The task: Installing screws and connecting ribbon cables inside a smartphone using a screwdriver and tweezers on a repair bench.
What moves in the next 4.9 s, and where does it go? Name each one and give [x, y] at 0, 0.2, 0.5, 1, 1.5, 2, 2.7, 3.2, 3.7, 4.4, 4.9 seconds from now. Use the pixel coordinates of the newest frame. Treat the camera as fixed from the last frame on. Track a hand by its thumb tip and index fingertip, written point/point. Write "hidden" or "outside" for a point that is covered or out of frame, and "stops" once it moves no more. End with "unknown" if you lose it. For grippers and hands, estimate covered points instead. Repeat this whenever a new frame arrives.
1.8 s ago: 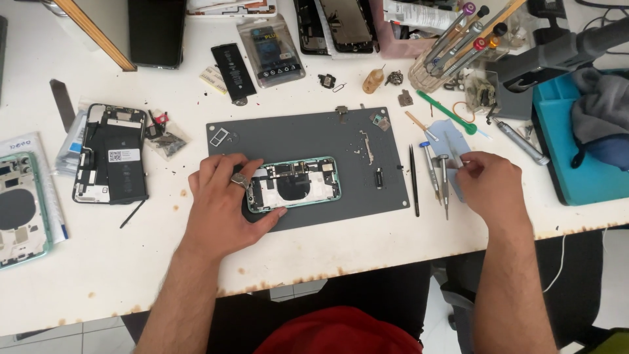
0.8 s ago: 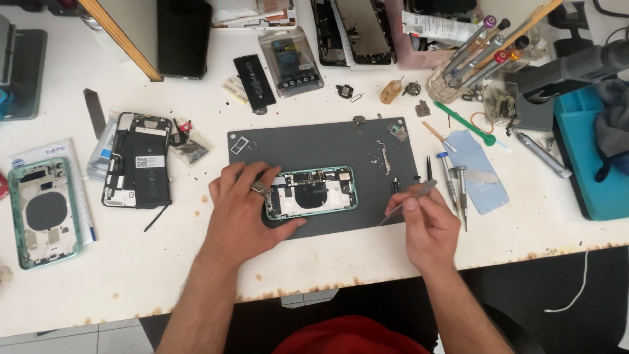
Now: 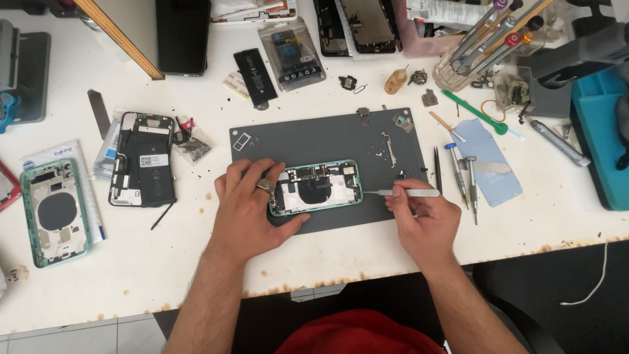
silver metal tweezers: [403, 193] [401, 192] [408, 191] [399, 195] [401, 196] [399, 200] [389, 203] [400, 187] stops
left hand: [303, 218]/[281, 169] [302, 217]/[281, 169] [302, 217]/[282, 169] [302, 217]/[281, 169] [302, 217]/[281, 169] [301, 217]/[282, 169] [302, 218]/[282, 170] [302, 216]/[282, 169] [323, 217]/[314, 181] [345, 205]/[341, 201] [345, 205]/[342, 200]
right hand: [395, 191]/[395, 186] [394, 191]/[393, 186] [408, 188]/[403, 184] [396, 192]/[393, 189] [397, 193]/[391, 191] [399, 195]/[390, 194] [385, 195]/[376, 199] [403, 180]/[391, 184] [403, 181]/[391, 184] [399, 185]/[389, 189] [399, 183]/[388, 189]

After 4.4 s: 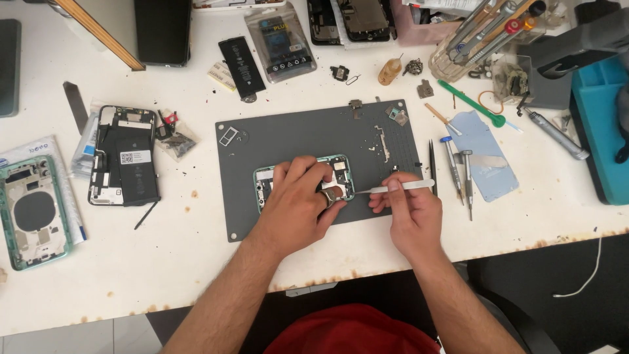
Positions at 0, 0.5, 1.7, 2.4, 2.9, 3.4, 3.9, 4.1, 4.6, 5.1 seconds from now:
silver metal tweezers: [396, 187] [394, 186] [399, 186] [502, 170] [493, 166] stops
silver precision screwdriver with grey cap: [468, 182] [468, 182] [468, 182] [468, 182] [467, 173] [488, 154] [390, 164] [389, 172] [375, 176] [367, 180]
left hand: [337, 203]/[334, 198] [337, 203]/[334, 198] [341, 202]/[343, 188] [339, 200]/[349, 188] [342, 200]/[341, 190] [342, 201]/[342, 191] [344, 202]/[337, 197] stops
right hand: [393, 182]/[382, 186] [393, 180]/[381, 186] [405, 181]/[391, 182] [490, 166]/[488, 152] [467, 178]/[472, 175] [487, 159]/[486, 150] [375, 177]/[421, 135] [375, 182]/[412, 147] [365, 185]/[389, 155] [362, 187]/[377, 161]

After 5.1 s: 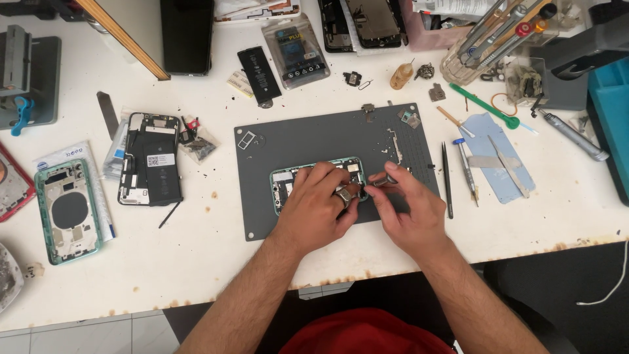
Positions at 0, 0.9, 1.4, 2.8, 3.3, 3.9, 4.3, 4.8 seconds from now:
silver precision screwdriver with grey cap: [379, 181] [371, 186] [369, 185] [381, 177] [393, 174] [419, 124] [397, 132] [414, 129]
right hand: [375, 188]/[390, 162] [369, 191]/[372, 172] [367, 192]/[374, 167] [369, 193]/[393, 153] [380, 188]/[411, 147] [402, 141]/[401, 125] [390, 146]/[388, 137] [405, 139]/[401, 131]

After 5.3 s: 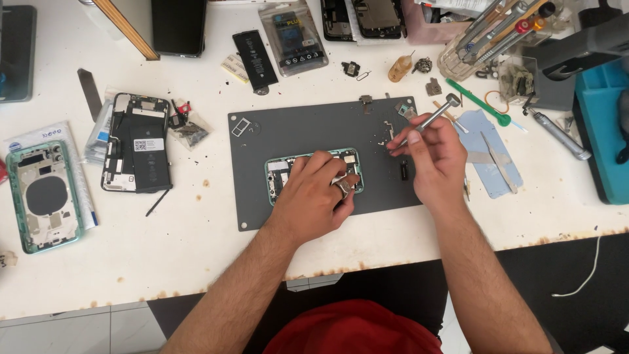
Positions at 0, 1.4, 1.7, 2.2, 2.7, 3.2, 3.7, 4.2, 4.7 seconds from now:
silver precision screwdriver with grey cap: [426, 122] [441, 147] [438, 150] [432, 149] [430, 146] [419, 149] [420, 149] [426, 150] [427, 149]
left hand: [352, 190]/[339, 195] [320, 171]/[333, 172] [324, 173]/[335, 173] [305, 169]/[322, 156] [294, 168]/[310, 156] [316, 182]/[323, 166] [310, 177]/[317, 162] [313, 180]/[321, 159] [354, 199]/[345, 164]
right hand: [414, 134]/[412, 123] [427, 155]/[423, 144] [424, 156]/[421, 145] [425, 153]/[420, 140] [423, 154]/[417, 140] [413, 156]/[405, 144] [415, 156]/[408, 144] stops

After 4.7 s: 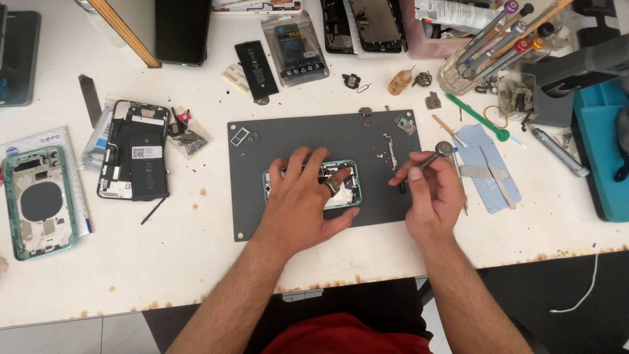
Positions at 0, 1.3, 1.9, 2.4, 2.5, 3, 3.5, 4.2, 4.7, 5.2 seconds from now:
silver precision screwdriver with grey cap: [426, 162] [412, 135] [378, 147] [373, 148] [370, 149] [367, 149] [370, 149] [370, 149] [397, 135] [424, 111]
left hand: [352, 211]/[343, 175] [348, 209]/[345, 166] [344, 208]/[341, 166] [342, 208]/[340, 167] [342, 208]/[339, 168] [340, 210]/[341, 168] [339, 209]/[339, 167] [339, 210]/[337, 170] [341, 209]/[340, 166] [345, 213]/[333, 169]
right hand: [416, 171]/[409, 158] [395, 149]/[397, 131] [369, 162]/[396, 121] [365, 160]/[386, 127] [365, 161]/[382, 128] [362, 164]/[377, 129] [369, 159]/[381, 128] [365, 161]/[382, 124] [380, 150]/[426, 105] [410, 118]/[420, 104]

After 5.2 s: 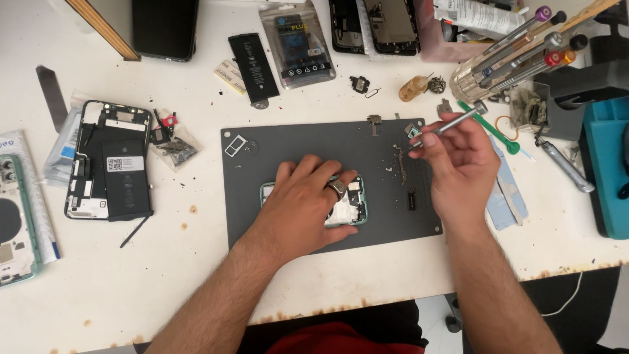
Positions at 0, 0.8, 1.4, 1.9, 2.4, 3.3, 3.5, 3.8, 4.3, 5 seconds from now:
silver precision screwdriver with grey cap: [444, 128] [414, 121] [445, 113] [428, 18] [451, 108] [440, 163] [426, 171] [419, 166] [492, 129] [502, 159]
left hand: [352, 234]/[340, 185] [355, 238]/[347, 177] [308, 172]/[311, 168] unknown
right hand: [428, 134]/[440, 119] [406, 128]/[413, 113] [433, 114]/[440, 95] [400, 35]/[404, 4] [423, 106]/[424, 84] [412, 164]/[416, 145] [397, 174]/[402, 149] [394, 174]/[399, 147] [492, 141]/[505, 159] [371, 226]/[366, 160]

